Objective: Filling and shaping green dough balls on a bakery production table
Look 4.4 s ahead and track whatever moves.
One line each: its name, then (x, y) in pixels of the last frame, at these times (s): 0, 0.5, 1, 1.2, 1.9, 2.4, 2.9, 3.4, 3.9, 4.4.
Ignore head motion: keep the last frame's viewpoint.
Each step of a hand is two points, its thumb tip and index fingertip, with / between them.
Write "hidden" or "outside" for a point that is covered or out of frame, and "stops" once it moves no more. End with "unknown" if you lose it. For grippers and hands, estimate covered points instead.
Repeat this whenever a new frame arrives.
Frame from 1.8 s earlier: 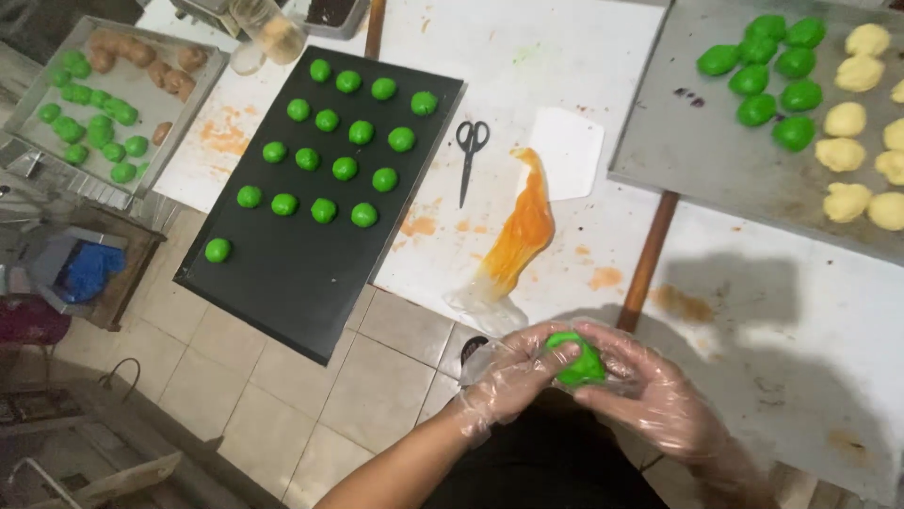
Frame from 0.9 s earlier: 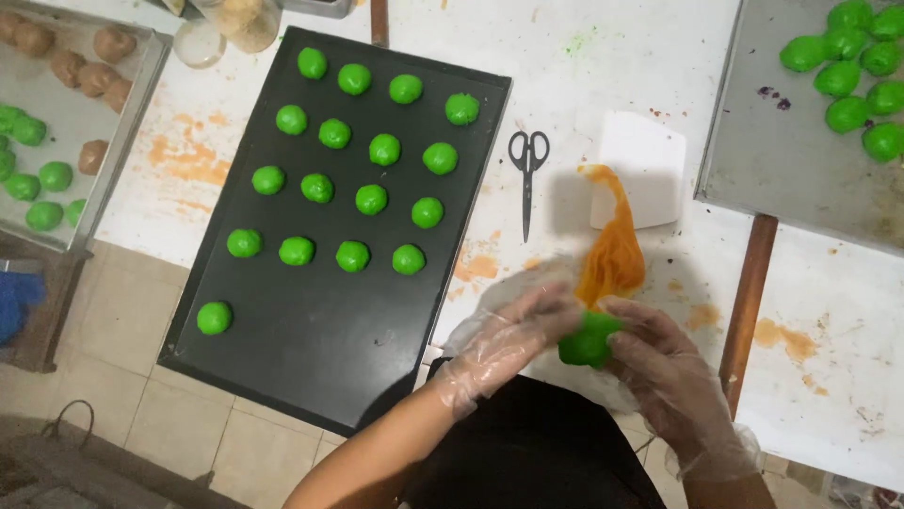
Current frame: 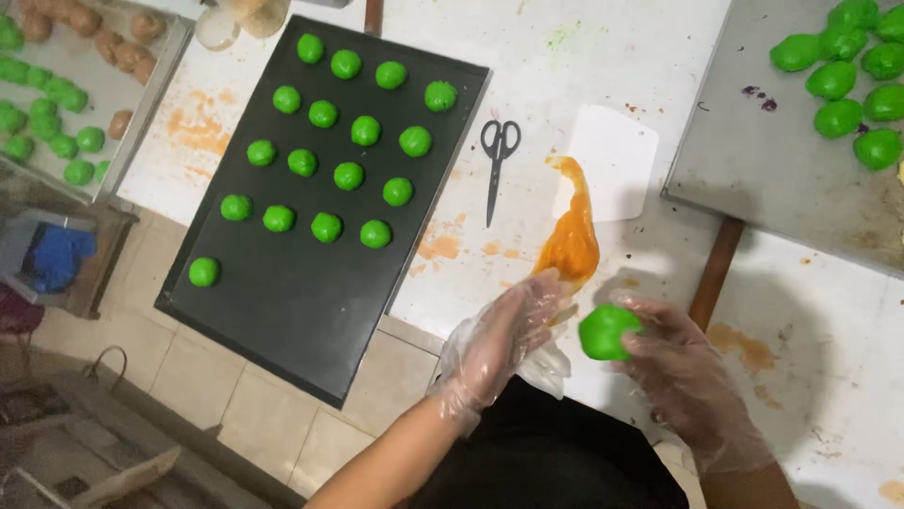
green dough ball: (609, 332) (572, 302) (540, 307) (576, 314) (516, 305) (506, 320) (494, 323) (446, 318) (435, 301) (449, 285)
piping bag of orange filling: (571, 243) (571, 243) (571, 243) (571, 243) (571, 243) (571, 243) (571, 243) (575, 246) (557, 269) (619, 275)
left hand: (524, 290)/(557, 278) (524, 268)/(587, 263) (493, 255)/(561, 256) (544, 281)/(566, 289) (524, 297)/(535, 306) (518, 327)/(528, 311) (483, 292)/(501, 290) (430, 294)/(448, 291) (442, 298)/(446, 281) (459, 294)/(467, 281)
right hand: (624, 343)/(632, 313) (604, 348)/(595, 317) (554, 337)/(559, 298) (609, 304)/(616, 280) (508, 392)/(489, 358) (536, 438)/(514, 415) (627, 303)/(651, 245) (576, 220)/(595, 222) (547, 248)/(578, 236) (620, 256)/(623, 255)

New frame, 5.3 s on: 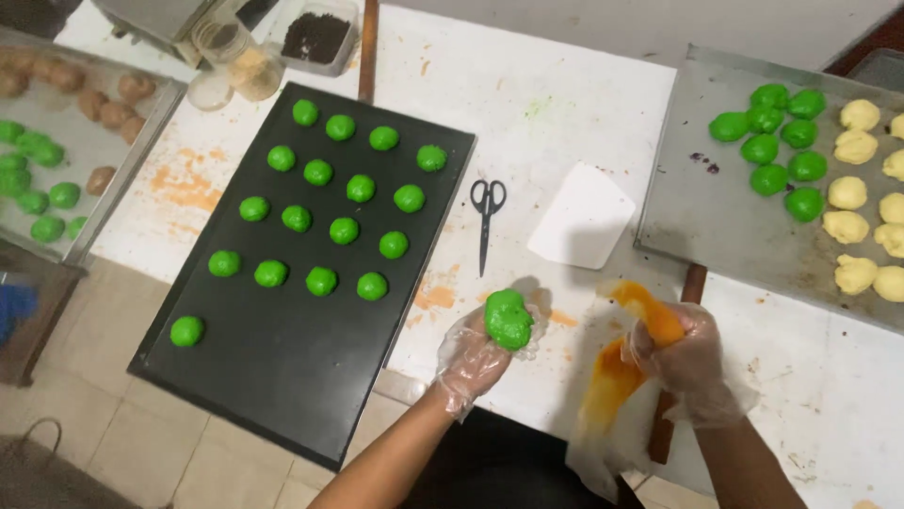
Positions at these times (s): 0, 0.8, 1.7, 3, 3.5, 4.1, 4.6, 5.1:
green dough ball: (507, 318) (524, 311) (530, 327) (530, 334) (523, 335) (516, 340) (520, 344) (537, 359)
piping bag of orange filling: (633, 353) (610, 344) (601, 353) (590, 352) (588, 350) (587, 363) (597, 353) (608, 276)
left hand: (504, 301)/(522, 287) (503, 302)/(525, 284) (554, 347)/(555, 317) (541, 343)/(550, 320) (539, 344)/(550, 323) (534, 348)/(536, 318) (533, 347)/(538, 319) (566, 365)/(562, 347)
right hand: (631, 351)/(638, 337) (619, 313)/(606, 308) (649, 334)/(595, 309) (612, 325)/(600, 341) (602, 336)/(586, 334) (590, 352)/(570, 343) (589, 329)/(570, 317) (559, 431)/(537, 306)

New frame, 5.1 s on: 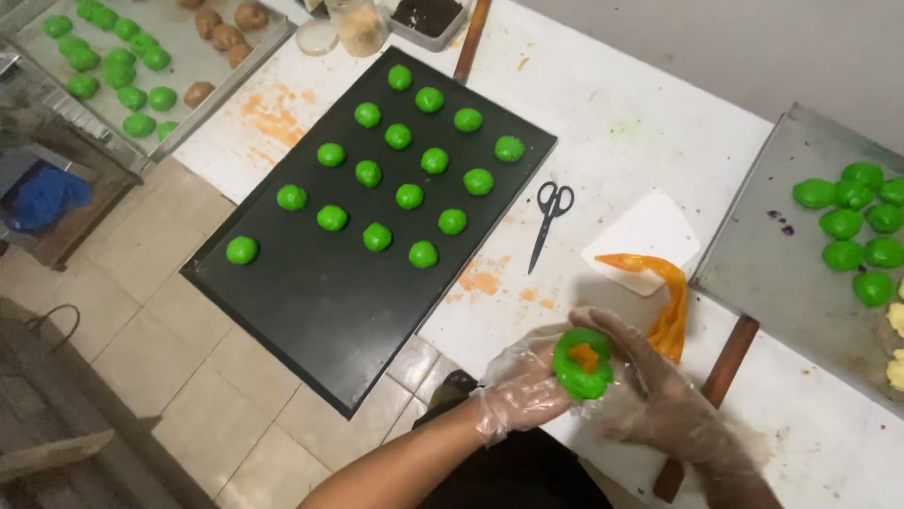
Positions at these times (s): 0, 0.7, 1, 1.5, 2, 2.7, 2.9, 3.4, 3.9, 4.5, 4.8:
green dough ball: (582, 363) (616, 368) (625, 354) (602, 373) (578, 354) (575, 362) (562, 353) (567, 355) (566, 372) (559, 367) (562, 374)
left hand: (607, 378)/(606, 359) (643, 392)/(654, 373) (623, 410)/(637, 334) (614, 376)/(628, 344) (585, 372)/(594, 344) (568, 373)/(584, 344) (575, 381)/(590, 359) (562, 364)/(573, 342) (565, 394)/(581, 362) (555, 374)/(570, 349) (559, 384)/(575, 357)
right hand: (593, 435)/(595, 312) (618, 375)/(638, 352) (646, 333)/(650, 328) (598, 438)/(616, 294) (602, 382)/(593, 344) (580, 415)/(578, 360) (610, 397)/(552, 356) (565, 396)/(565, 344) (617, 376)/(538, 346) (582, 429)/(585, 350) (584, 440)/(590, 314)

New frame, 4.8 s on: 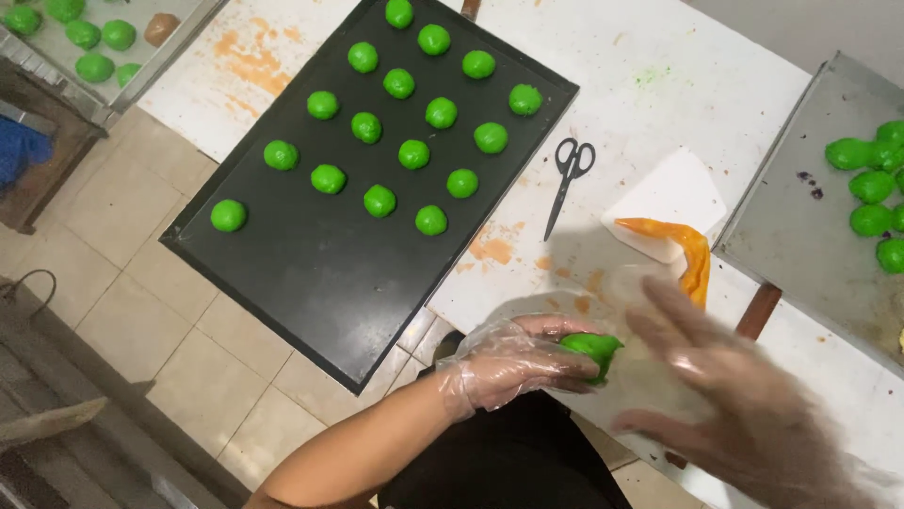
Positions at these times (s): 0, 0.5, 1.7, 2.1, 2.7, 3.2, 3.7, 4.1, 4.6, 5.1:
green dough ball: (590, 356) (586, 346) (586, 339) (580, 345) (567, 341) (578, 349) (570, 362) (569, 355) (574, 343) (573, 376)
left hand: (589, 368)/(603, 337) (580, 360)/(587, 327) (566, 337)/(601, 326) (585, 377)/(605, 330) (595, 361)/(605, 327) (579, 366)/(593, 328) (584, 383)/(599, 357) (572, 359)/(584, 328) (580, 364)/(588, 341) (573, 367)/(591, 357)
right hand: (616, 426)/(635, 299) (627, 371)/(617, 344) (614, 345)/(608, 347) (642, 381)/(595, 351) (604, 373)/(598, 348) (646, 373)/(606, 344) (629, 378)/(589, 355) (626, 372)/(589, 351) (618, 366)/(583, 339) (633, 372)/(575, 349)

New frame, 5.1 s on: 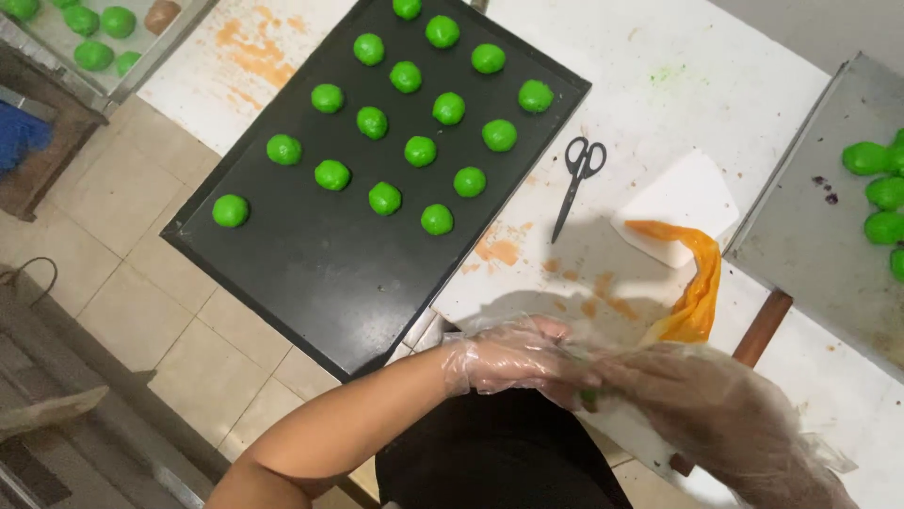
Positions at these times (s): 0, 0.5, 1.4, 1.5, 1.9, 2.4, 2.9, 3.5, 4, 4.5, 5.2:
green dough ball: (586, 385) (577, 340) (534, 315) (531, 310) (506, 306) (509, 300) (499, 312) (558, 355) (560, 346) (521, 355) (556, 417)
left hand: (586, 376)/(604, 364) (597, 366)/(605, 335) (532, 316)/(555, 307) (527, 313)/(552, 305) (510, 309)/(537, 303) (503, 273)/(546, 288) (516, 282)/(536, 293) (562, 320)/(582, 327) (542, 334)/(563, 317) (509, 347)/(531, 324) (554, 446)/(531, 373)
right hand: (649, 383)/(590, 358) (596, 384)/(592, 333) (588, 327)/(567, 301) (606, 322)/(577, 296) (580, 329)/(559, 309) (555, 322)/(528, 293) (544, 317)/(509, 310) (585, 386)/(563, 335) (595, 360)/(582, 337) (590, 343)/(555, 338) (555, 397)/(539, 357)

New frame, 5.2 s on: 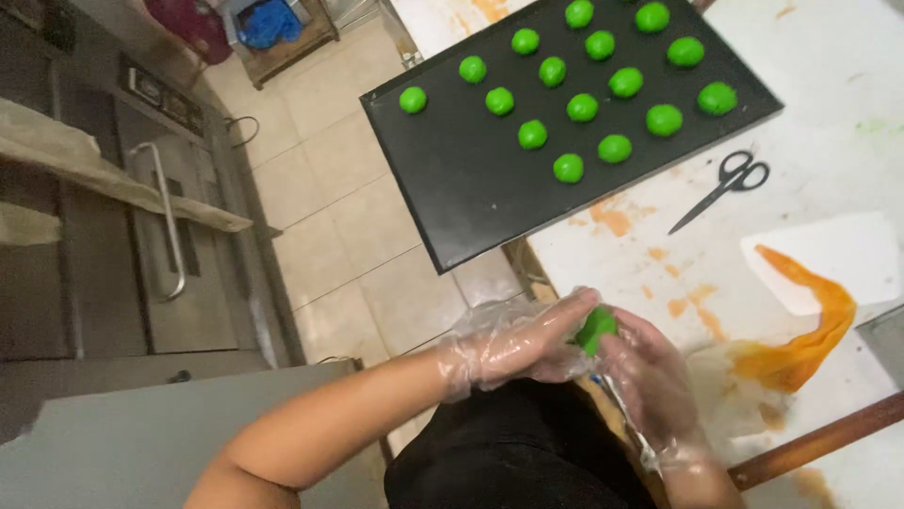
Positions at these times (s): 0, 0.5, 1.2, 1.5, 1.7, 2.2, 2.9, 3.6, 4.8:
green dough ball: (595, 329) (596, 303) (457, 148) (442, 132) (457, 139) (452, 133) stops
left hand: (591, 293)/(589, 292) (477, 259)/(483, 244) (357, 105)/(379, 104) (348, 95)/(368, 97) (345, 86)/(365, 91) (424, 142)/(432, 127) (430, 145)/(442, 126) (419, 122)/(421, 113) (568, 179)/(583, 159)
right hand: (597, 340)/(598, 307) (605, 308)/(593, 284) (454, 144)/(466, 137) (438, 124)/(447, 118) (466, 124)/(475, 125) (458, 155)/(466, 118) (464, 172)/(472, 145) (476, 141)/(474, 125) (637, 142)/(620, 96)

